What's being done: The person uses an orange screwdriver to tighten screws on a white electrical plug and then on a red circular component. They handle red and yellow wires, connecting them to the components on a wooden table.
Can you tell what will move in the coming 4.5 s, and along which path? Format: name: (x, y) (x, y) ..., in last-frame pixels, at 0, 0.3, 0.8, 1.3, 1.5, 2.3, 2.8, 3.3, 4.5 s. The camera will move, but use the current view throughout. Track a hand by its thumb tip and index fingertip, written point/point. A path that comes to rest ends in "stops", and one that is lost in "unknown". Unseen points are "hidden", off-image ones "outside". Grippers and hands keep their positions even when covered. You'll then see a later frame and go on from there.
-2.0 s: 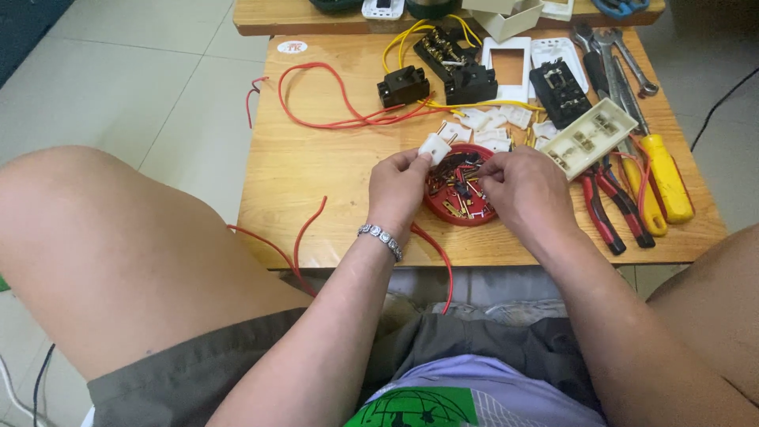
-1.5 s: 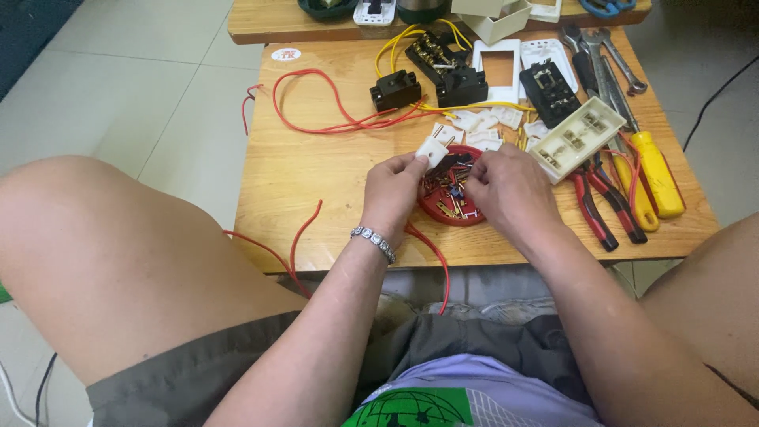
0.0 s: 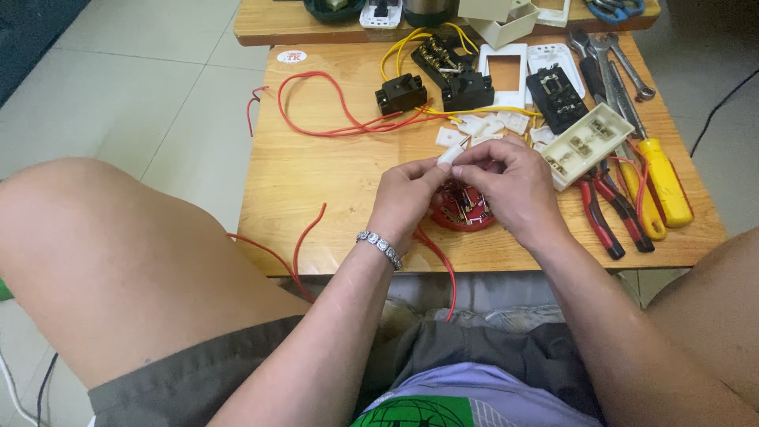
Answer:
white plug with red cord: (449, 155) (458, 161) (436, 153) (431, 150) (423, 148) stops
orange screwdriver: hidden hidden (529, 205) (529, 166) (468, 171) (457, 169) (464, 179) (461, 177) (452, 172)
left hand: (451, 167)/(446, 167) (455, 169)/(450, 166) (428, 159)/(433, 160) (428, 159)/(426, 156) (421, 155)/(416, 154) (426, 158)/(416, 149) stops
right hand: (457, 171)/(460, 159) (457, 172)/(477, 154) (528, 188)/(532, 197) (530, 179)/(532, 170) (489, 192)/(467, 165) (478, 179)/(459, 165) (468, 191)/(472, 180) (469, 188)/(471, 179) (468, 181)/(465, 190)

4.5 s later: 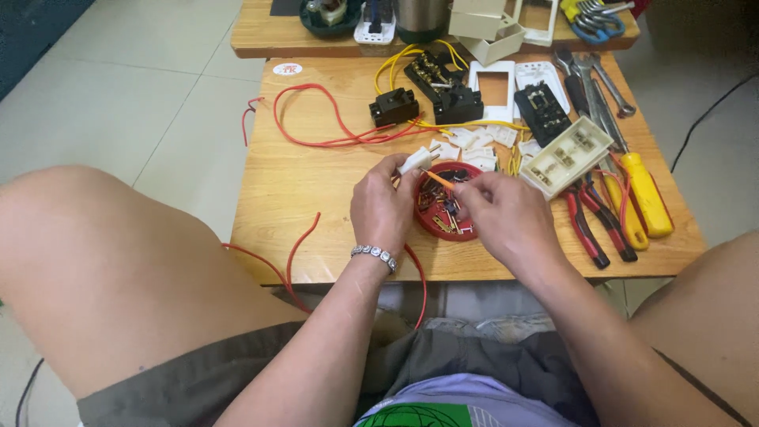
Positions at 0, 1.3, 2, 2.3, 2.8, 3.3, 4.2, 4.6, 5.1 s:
white plug with red cord: (416, 161) (398, 147) (407, 148) (408, 148) (408, 145) stops
orange screwdriver: (444, 181) (433, 176) (431, 166) (438, 170) (434, 165) (451, 184) (439, 166) (453, 181) (435, 158)
left hand: (417, 172)/(411, 159) (398, 159)/(394, 146) (404, 159)/(399, 149) (408, 159)/(401, 148) (409, 155)/(402, 143) (408, 154)/(403, 140) (413, 151)/(406, 138) (413, 148)/(405, 138) (409, 154)/(402, 141)
right hand: (459, 190)/(456, 199) (428, 194)/(436, 179) (441, 177)/(442, 179) (437, 183)/(445, 173) (436, 171)/(436, 175) (446, 169)/(435, 174) (440, 163)/(432, 172) (442, 156)/(430, 171) (439, 170)/(431, 155)

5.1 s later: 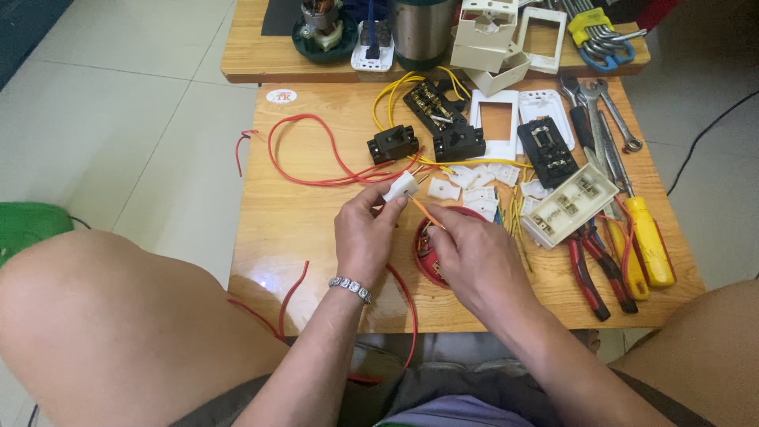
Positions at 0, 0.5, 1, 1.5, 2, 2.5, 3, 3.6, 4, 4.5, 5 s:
white plug with red cord: (402, 186) (398, 183) (397, 183) (400, 183) (400, 180) (400, 180) (403, 186) (396, 180) (393, 179) (383, 194) (383, 194)
white plug with red cord: (240, 140) (240, 140) (240, 140) (240, 140) (240, 140) (240, 140) (240, 140) (240, 140) (240, 140) (240, 140) (228, 104)
orange screwdriver: (429, 215) (422, 210) (436, 226) (439, 229) (438, 223) (449, 228) (426, 210) (418, 204) (427, 218) (425, 193) (397, 160)
left hand: (403, 200)/(395, 185) (398, 199)/(391, 181) (397, 199)/(390, 181) (397, 199)/(393, 182) (397, 198)/(391, 179) (401, 196)/(394, 178) (405, 202)/(397, 185) (397, 196)/(388, 179) (396, 197)/(390, 180) (356, 158)/(346, 160) (260, 142)/(252, 126)
right hand: (432, 231)/(425, 209) (429, 222)/(420, 213) (440, 217)/(432, 215) (432, 217)/(423, 217) (438, 212)/(434, 215) (436, 206)/(424, 207) (436, 226)/(425, 209) (427, 214)/(422, 207) (420, 210)/(415, 209) (427, 199)/(424, 195) (400, 171)/(404, 166)

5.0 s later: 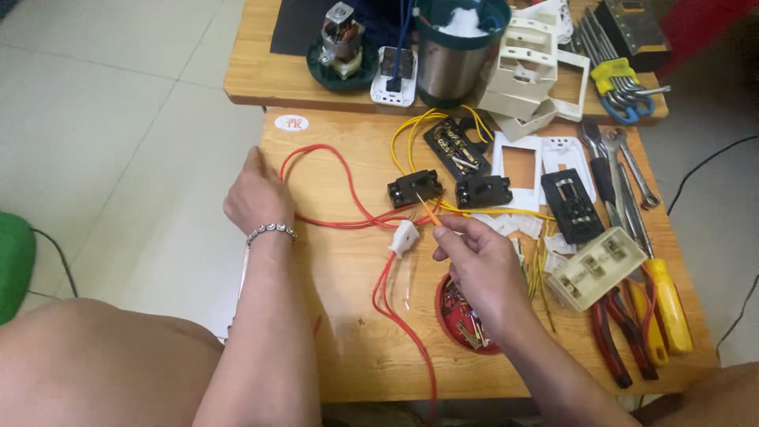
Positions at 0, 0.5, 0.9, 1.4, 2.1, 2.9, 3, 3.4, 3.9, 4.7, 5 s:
white plug with red cord: (244, 139) (227, 82) (322, 189) (400, 243) (434, 230) (400, 176) (407, 187) (473, 186) (353, 191) (363, 164) (409, 219)
orange screwdriver: (433, 216) (438, 218) (469, 239) (512, 268) (504, 263) (427, 324) (454, 314) (525, 288) (513, 286) (516, 283) (523, 285)
left hand: (268, 169)/(259, 149) (289, 94)/(282, 67) (561, 223)/(585, 189) (468, 243)/(485, 226) (356, 221)/(359, 223) (394, 234)/(389, 207) (380, 224)/(384, 193) (350, 250)/(363, 222) (424, 278)/(363, 269) (375, 237)/(367, 207) (363, 316)/(375, 288)
right hand: (438, 231)/(438, 221) (442, 233)/(439, 223) (461, 273)/(476, 291) (495, 287)/(482, 272) (466, 283)/(458, 254) (416, 353)/(400, 317) (441, 351)/(426, 315) (504, 311)/(492, 282) (496, 308)/(485, 279) (500, 306)/(489, 279) (510, 308)/(496, 280)

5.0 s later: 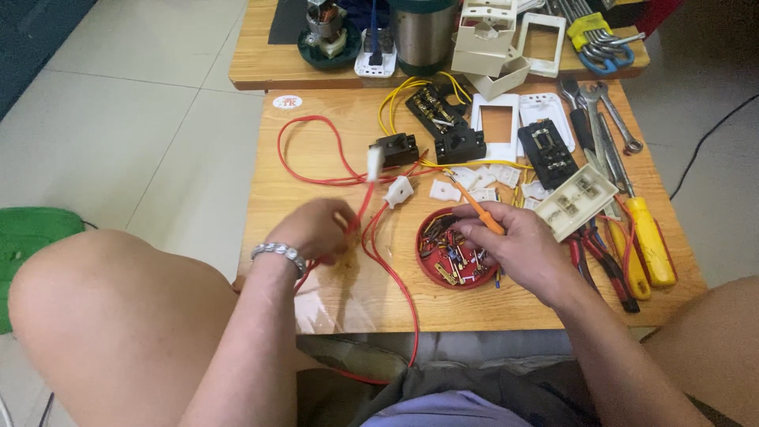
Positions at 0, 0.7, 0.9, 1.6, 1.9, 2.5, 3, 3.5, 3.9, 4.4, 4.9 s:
white plug with red cord: (398, 191) (380, 159) (341, 94) (400, 103) (389, 119) (401, 97) (400, 119) stops
white plug with red cord: (375, 163) (359, 154) (317, 88) (373, 94) stops
orange screwdriver: (480, 211) (481, 214) (474, 214) (484, 211) (480, 212) (483, 208) (487, 209) (484, 213) (484, 215) (524, 219) (513, 232)
looped red wire: (325, 183) (325, 183) (325, 183) (325, 183) (325, 183) (325, 183) (325, 183) (325, 183) (365, 186) (304, 196) (321, 210)
left hand: (342, 253)/(355, 232) (355, 199)/(357, 199) (320, 141)/(326, 133) (362, 139)/(363, 112) (354, 160)/(342, 153) (325, 136)/(321, 134) (307, 125)/(306, 117) (345, 135)/(350, 113) (351, 189)/(346, 175) (376, 217)/(375, 211) (403, 235)/(405, 225)
right hand: (468, 232)/(458, 212) (466, 235)/(459, 215) (463, 234)/(455, 214) (470, 233)/(461, 215) (467, 233)/(458, 213) (469, 231)/(460, 211) (473, 230)/(466, 213) (471, 236)/(462, 218) (470, 236)/(461, 216) (501, 231)/(502, 219) (502, 248)/(504, 234)

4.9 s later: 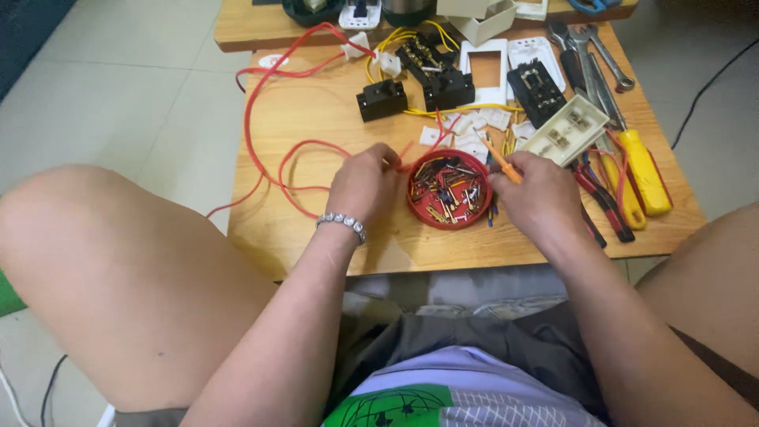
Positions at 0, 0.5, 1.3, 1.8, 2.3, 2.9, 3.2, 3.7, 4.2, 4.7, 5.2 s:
orange screwdriver: (505, 165) (496, 160) (463, 171) (469, 150) (434, 163) (439, 162) (441, 164) (441, 165) (455, 170) (444, 166) (444, 167)
looped red wire: (308, 142) (311, 122) stops
small brass plug pin: hidden hidden hidden hidden (406, 120) (413, 128) stops
left hand: (394, 176)/(396, 167) (409, 159)/(407, 146) (427, 170)/(426, 170) (441, 153)/(440, 154) (407, 129)/(405, 130) (413, 134)/(411, 134) (415, 137)/(413, 138) stops
right hand: (494, 180)/(496, 169) (485, 181)/(484, 170) (460, 196)/(467, 201) (447, 168)/(444, 156) (445, 178)/(439, 160) (453, 173)/(441, 162) (453, 181)/(446, 161) (455, 184)/(447, 168) (452, 185)/(447, 165) (463, 178)/(447, 170) (464, 183)/(456, 174)

